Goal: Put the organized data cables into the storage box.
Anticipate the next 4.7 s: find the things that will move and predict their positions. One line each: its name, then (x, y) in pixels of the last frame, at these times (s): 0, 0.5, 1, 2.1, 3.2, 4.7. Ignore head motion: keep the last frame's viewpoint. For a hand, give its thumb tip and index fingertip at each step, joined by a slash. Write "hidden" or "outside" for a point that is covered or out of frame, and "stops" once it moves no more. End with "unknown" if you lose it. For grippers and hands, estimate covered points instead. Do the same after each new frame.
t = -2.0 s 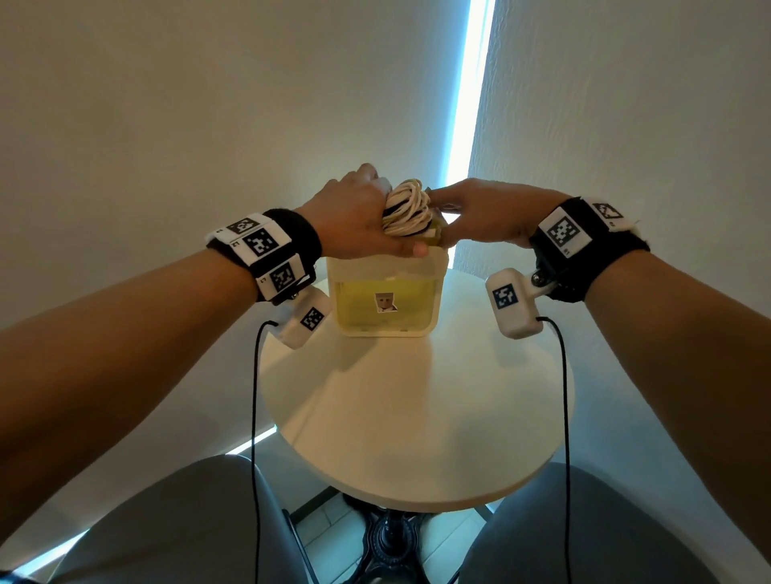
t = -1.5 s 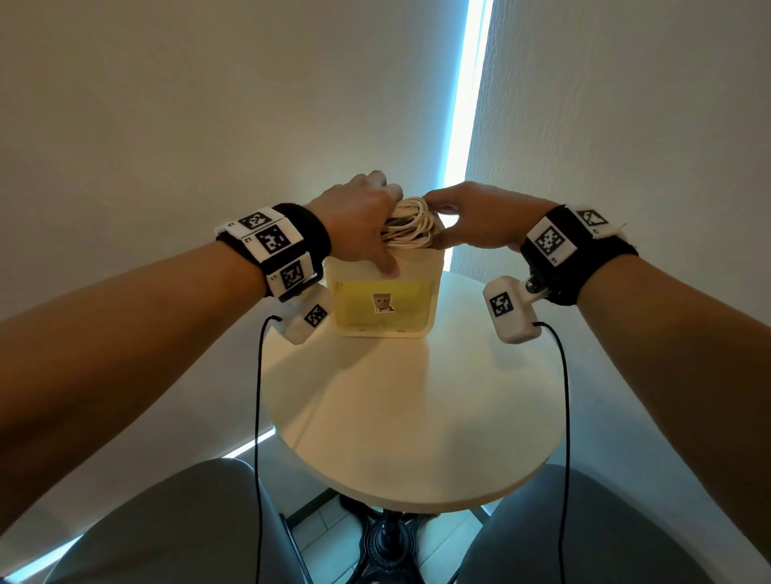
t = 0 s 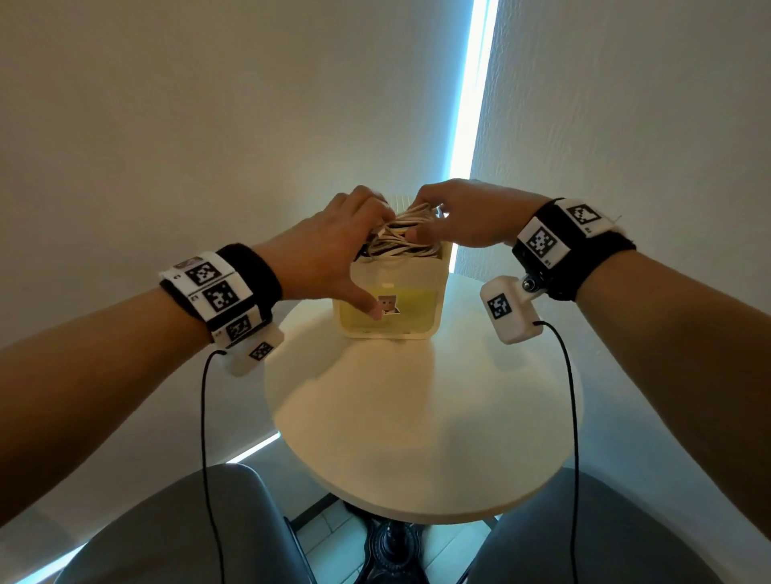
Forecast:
cream storage box drawer: (394, 271) (394, 271) (394, 271) (394, 265) (395, 256) (396, 247)
left hand: (383, 317)/(387, 227) (367, 290)/(374, 226) (377, 223)/(384, 218) (372, 290)/(377, 229) (368, 280)/(371, 238) (395, 250)/(378, 222)
right hand: (407, 232)/(416, 221) (404, 213)/(415, 225) (399, 224)/(414, 218) (402, 221)/(413, 215) (402, 227)/(416, 216) (400, 240)/(419, 219)

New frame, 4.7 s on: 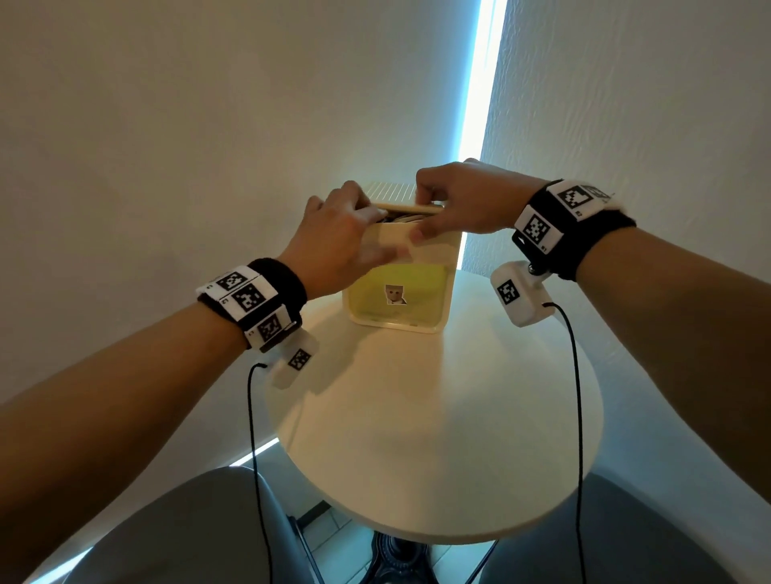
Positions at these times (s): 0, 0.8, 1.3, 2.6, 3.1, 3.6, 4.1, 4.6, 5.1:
left hand: (404, 247)/(385, 218) (374, 260)/(369, 217) (385, 250)/(372, 235) (383, 243)/(381, 201) (382, 272)/(386, 218) (378, 253)/(401, 206) (373, 256)/(393, 209) (374, 219)/(360, 197) (373, 223)/(353, 193)
right hand: (408, 237)/(429, 213) (421, 229)/(422, 204) (429, 226)/(423, 230) (443, 227)/(436, 211) (438, 227)/(440, 220) (427, 218)/(420, 222) (432, 226)/(428, 220) (436, 225)/(433, 222) (437, 223)/(454, 212)

